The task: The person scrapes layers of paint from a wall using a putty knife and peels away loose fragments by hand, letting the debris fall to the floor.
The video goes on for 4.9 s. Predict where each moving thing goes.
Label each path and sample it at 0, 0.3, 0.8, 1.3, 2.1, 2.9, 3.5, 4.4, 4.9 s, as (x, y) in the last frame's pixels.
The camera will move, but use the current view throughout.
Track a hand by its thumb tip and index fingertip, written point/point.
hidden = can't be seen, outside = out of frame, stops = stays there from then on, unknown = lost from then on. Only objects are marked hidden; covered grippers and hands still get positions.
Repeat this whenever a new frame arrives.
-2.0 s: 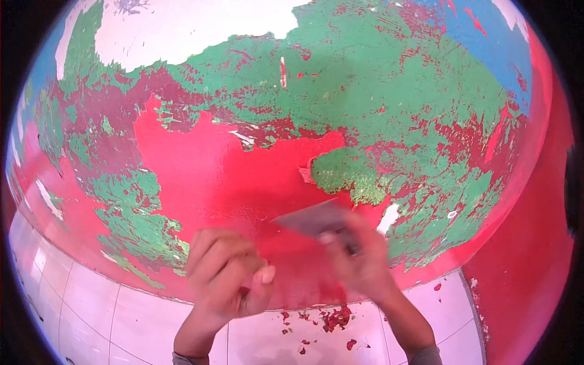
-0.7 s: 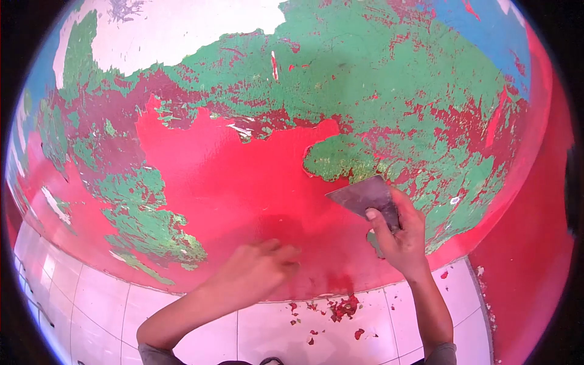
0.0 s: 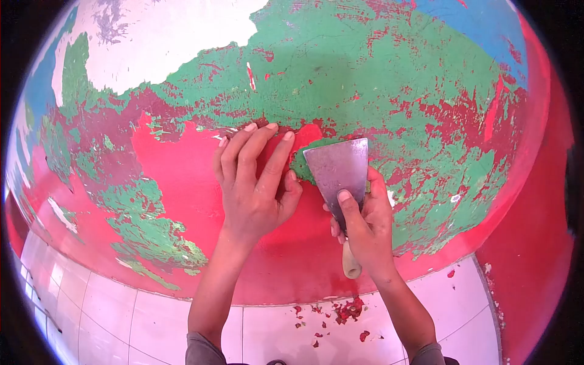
metal putty knife with pale handle: (343, 190) (339, 188) (345, 189) (340, 184) (352, 188) (339, 182) (353, 192) (352, 176) (357, 177)
left hand: (283, 170)/(287, 136) (292, 177)/(304, 146) (293, 179)/(299, 147) (297, 163)/(303, 135) (300, 152)/(304, 137) (299, 144)/(300, 136) (311, 148)/(315, 138) (307, 136)/(308, 132) (308, 139)/(308, 126)
right hand: (346, 191)/(352, 167) (339, 189)/(347, 165) (345, 190)/(357, 163) (341, 183)/(351, 158) (353, 191)/(361, 167) (339, 186)/(349, 163) (351, 198)/(360, 176) (352, 178)/(363, 153) (357, 182)/(368, 156)

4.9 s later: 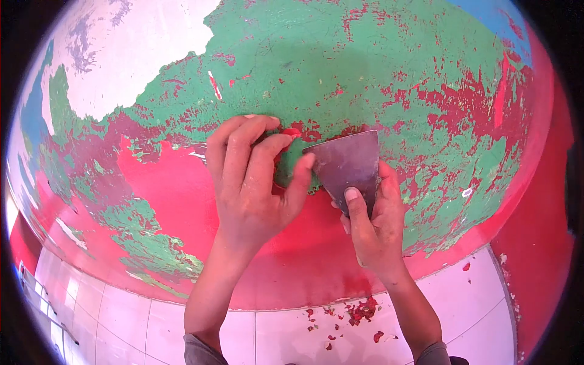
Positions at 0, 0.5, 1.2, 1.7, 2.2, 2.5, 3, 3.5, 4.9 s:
metal putty knife with pale handle: (351, 182) (343, 173) (349, 169) (368, 170) (338, 172) (352, 177) (345, 177) (338, 176) (343, 179)
left hand: (287, 146)/(284, 132) (287, 139)/(283, 135) (283, 139)/(270, 137) (275, 156)/(252, 165) (272, 161)/(262, 174) (290, 217)/(264, 231) (304, 239)/(286, 236) (272, 178)/(260, 154) (296, 204)/(270, 163)
right hand: (351, 188)/(364, 157) (343, 180)/(353, 149) (350, 174)/(356, 144) (367, 175)/(374, 146) (339, 182)/(346, 147) (353, 189)/(360, 158) (347, 187)/(353, 156) (342, 186)/(348, 155) (341, 191)/(354, 158)

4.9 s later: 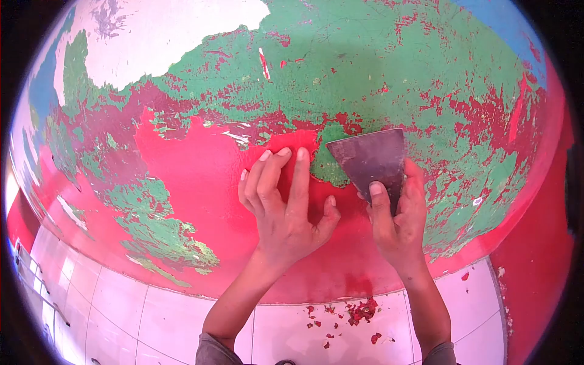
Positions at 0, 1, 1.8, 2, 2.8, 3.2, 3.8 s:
metal putty knife with pale handle: (375, 175) (369, 179) (360, 180) stops
left hand: (325, 196)/(307, 151) (326, 199)/(317, 158) (315, 194)/(310, 149) (321, 193)/(312, 151) (318, 194)/(309, 151) (319, 192)/(306, 152) (310, 185)/(308, 139)
right hand: (374, 186)/(387, 156) (369, 190)/(381, 156) (362, 186)/(370, 156) (361, 189)/(367, 161) (358, 188)/(369, 159) (358, 190)/(366, 161) (359, 186)/(370, 154)

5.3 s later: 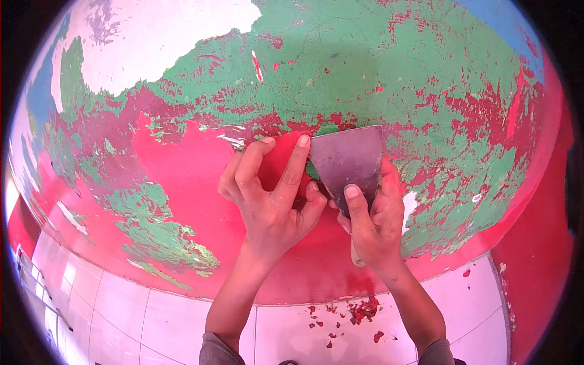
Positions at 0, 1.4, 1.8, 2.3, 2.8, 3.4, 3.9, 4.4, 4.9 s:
metal putty knife with pale handle: (351, 180) (353, 180) (361, 174) (365, 168) (364, 165) (365, 164) (372, 168) (377, 171) (375, 181)
left hand: (303, 183)/(305, 141) (299, 185)/(298, 143) (301, 175)/(292, 134) (321, 178)/(307, 140) (343, 194)/(308, 138) (340, 193)/(307, 136) (336, 195)/(303, 149) (273, 153)/(309, 131) (279, 150)/(292, 136)
right hand: (352, 186)/(359, 157) (349, 190)/(359, 162) (362, 181)/(377, 149) (365, 175)/(375, 149) (366, 174)/(377, 144) (367, 174)/(375, 141) (371, 178)/(383, 146) (376, 180)/(386, 152) (374, 189)/(385, 160)

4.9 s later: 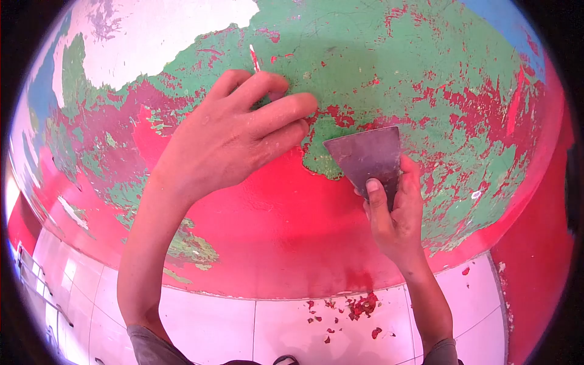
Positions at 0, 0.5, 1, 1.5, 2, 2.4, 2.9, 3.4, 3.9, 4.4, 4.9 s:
metal putty knife with pale handle: (372, 173) (367, 174) (358, 189) (352, 215) (318, 195) (312, 173) (312, 168) (312, 173) (286, 171) (335, 197) (309, 193)
green paint flap with red underside: (320, 154) (320, 154) (320, 154) (320, 154) (320, 154) (320, 154) (320, 154) (320, 154) (320, 154) (320, 154) (306, 148)
left hand: (276, 142)/(290, 128) (277, 137)/(303, 123) (273, 157)/(289, 142) (276, 145)/(306, 128) (268, 145)/(284, 132) (264, 141)/(286, 127) (262, 132)/(283, 126) (265, 142)/(285, 131) (249, 162)/(266, 154) (291, 125)/(264, 155) (285, 144)/(281, 161)
right hand: (372, 182)/(382, 153) (332, 187)/(361, 157) (321, 191)/(368, 161) (321, 228)/(357, 176) (290, 178)/(333, 157) (288, 169)/(332, 140) (295, 176)/(334, 139) (286, 173)/(333, 143) (282, 180)/(308, 134) (329, 167)/(344, 166) (304, 149)/(336, 159)

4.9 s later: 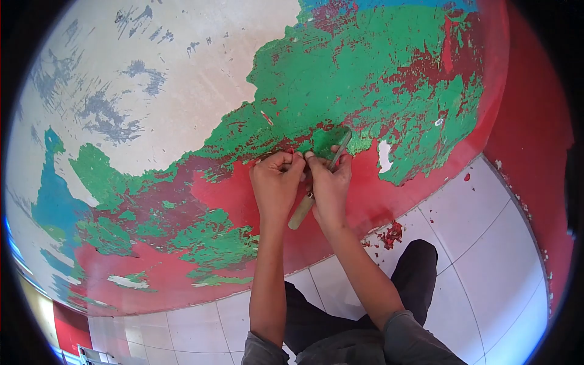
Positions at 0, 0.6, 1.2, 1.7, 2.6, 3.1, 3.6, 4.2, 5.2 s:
metal putty knife with pale handle: (323, 175) (320, 180) (323, 174) (318, 180) (326, 174) (328, 191) (328, 174) (331, 182) (332, 179)
green paint flap with red underside: (308, 149) (300, 158) (304, 154) (297, 158) (301, 158) (301, 173) (300, 159) (304, 174) (300, 166)
left hand: (299, 155)/(300, 164) (297, 169)/(297, 181) (296, 155)/(289, 170) (293, 170)/(293, 187) (296, 168)/(297, 183) (302, 186)/(302, 200) (295, 173)/(298, 190) (301, 181)/(306, 193) (304, 181)/(310, 190)
right hand: (310, 153)/(329, 148) (305, 167)/(319, 159) (304, 164)/(319, 155) (303, 163)/(317, 155) (311, 165)/(323, 156) (311, 184)/(323, 175) (309, 167)/(323, 160) (316, 176)/(328, 166) (316, 168)/(329, 161)

